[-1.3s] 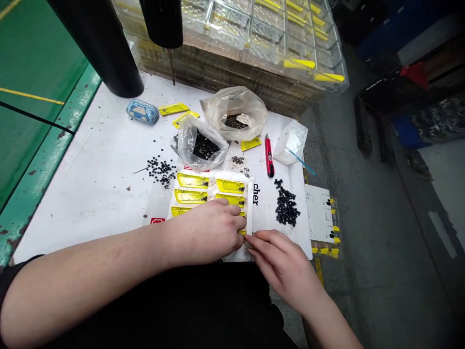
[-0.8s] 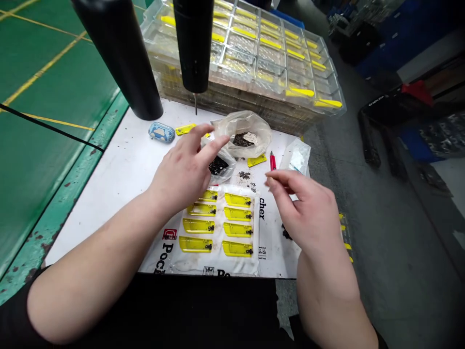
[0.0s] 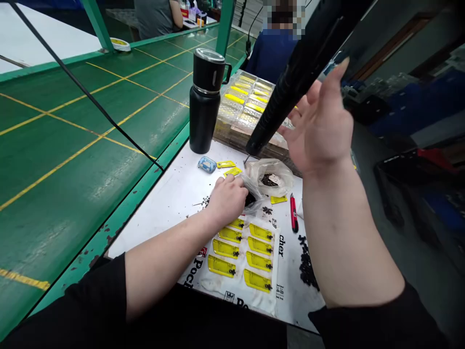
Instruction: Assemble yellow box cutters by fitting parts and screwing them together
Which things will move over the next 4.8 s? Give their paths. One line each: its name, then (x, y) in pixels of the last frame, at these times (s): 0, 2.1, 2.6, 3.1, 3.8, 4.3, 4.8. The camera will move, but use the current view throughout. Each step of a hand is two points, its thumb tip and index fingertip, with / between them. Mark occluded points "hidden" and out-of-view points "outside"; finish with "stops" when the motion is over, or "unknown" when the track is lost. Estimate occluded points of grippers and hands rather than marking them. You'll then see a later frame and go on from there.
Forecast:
black electric screwdriver: (305, 66) (379, 251) hidden hidden (378, 246) (386, 235) (399, 218)
left hand: (246, 197)/(242, 200) (279, 240)/(280, 242) (281, 243)/(283, 244) (277, 239)/(286, 233) (265, 223)/(277, 220) (268, 226)/(272, 223) (278, 223)/(277, 226)
right hand: (330, 76)/(289, 72) (417, 258)/(415, 234) unknown

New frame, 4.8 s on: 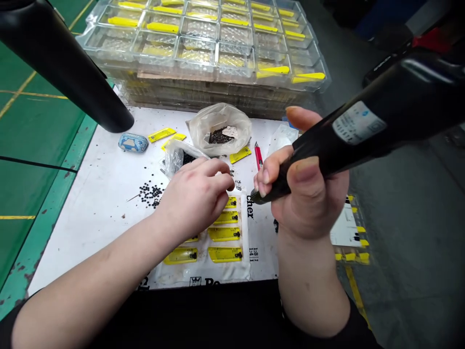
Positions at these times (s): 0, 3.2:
black electric screwdriver: (360, 126) (272, 173)
left hand: (225, 189)/(228, 192) (223, 200)/(216, 195)
right hand: (299, 164)/(292, 114) (223, 189)/(238, 163)

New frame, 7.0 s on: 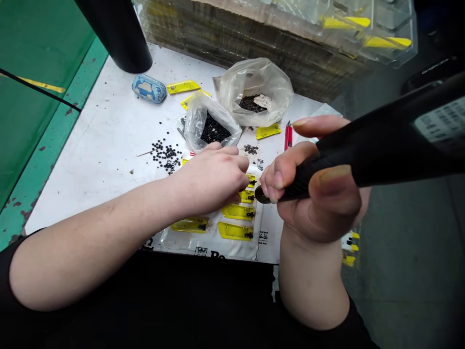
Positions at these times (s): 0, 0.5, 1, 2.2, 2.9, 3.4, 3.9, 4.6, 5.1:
black electric screwdriver: (378, 145) (347, 141) (336, 167) (333, 193) hidden outside hidden (464, 330) (434, 318)
left hand: (239, 196)/(235, 191) (236, 194)/(235, 190) (240, 194)/(231, 189) (236, 193)/(231, 189) (237, 155)/(228, 154) (221, 136)/(214, 141) (270, 222)/(266, 221) (274, 237)/(267, 233) (273, 238)/(268, 234)
right hand: (314, 181)/(305, 129) (281, 170)/(281, 130) (281, 204)/(298, 128) (276, 185)/(289, 180) (371, 239)/(368, 155) (324, 230)/(354, 182) unknown

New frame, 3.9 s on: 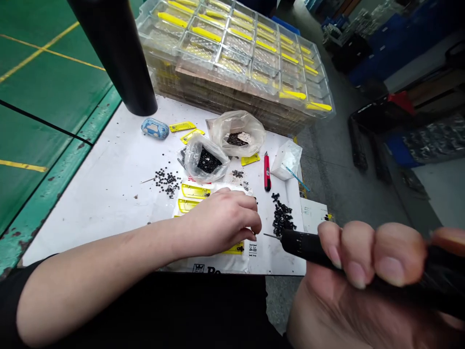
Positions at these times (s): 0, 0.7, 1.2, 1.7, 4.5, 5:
black electric screwdriver: (392, 269) (359, 280) (349, 278) (343, 255) hidden (276, 241)
left hand: (258, 233)/(255, 233) (261, 245)/(256, 243) (260, 246)/(257, 244) (239, 238)/(242, 228) (231, 219)/(229, 226) (228, 220)/(227, 227)
right hand: (449, 312)/(436, 235) (404, 328)/(429, 346) (359, 336)/(382, 320) (445, 324)/(350, 236) unknown

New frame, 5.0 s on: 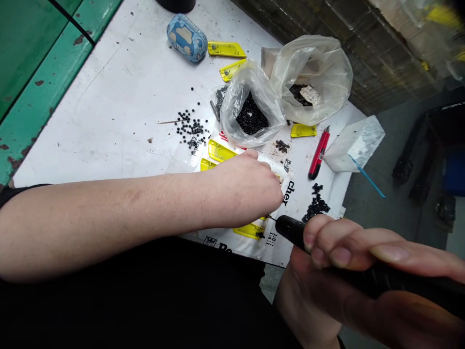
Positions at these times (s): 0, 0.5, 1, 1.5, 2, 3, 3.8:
black electric screwdriver: (381, 275) outside hidden hidden hidden hidden hidden
left hand: (256, 198)/(252, 206) (259, 208)/(254, 202) (254, 126)/(244, 128) (302, 183)/(290, 183) (308, 262)/(293, 243) (301, 257)/(290, 249) (263, 244)/(267, 233)

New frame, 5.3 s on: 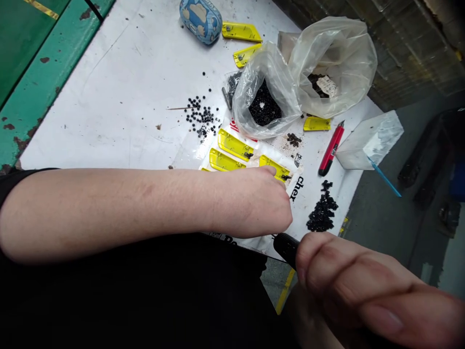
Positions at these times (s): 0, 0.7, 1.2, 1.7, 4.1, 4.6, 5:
black electric screwdriver: hidden (359, 312) (393, 323) hidden hidden hidden hidden
left hand: (254, 216)/(252, 223) (258, 216)/(253, 224) (259, 214)/(254, 223) (274, 194)/(264, 186) (289, 177)/(286, 179) (286, 179)/(289, 185) (272, 167)/(279, 164)

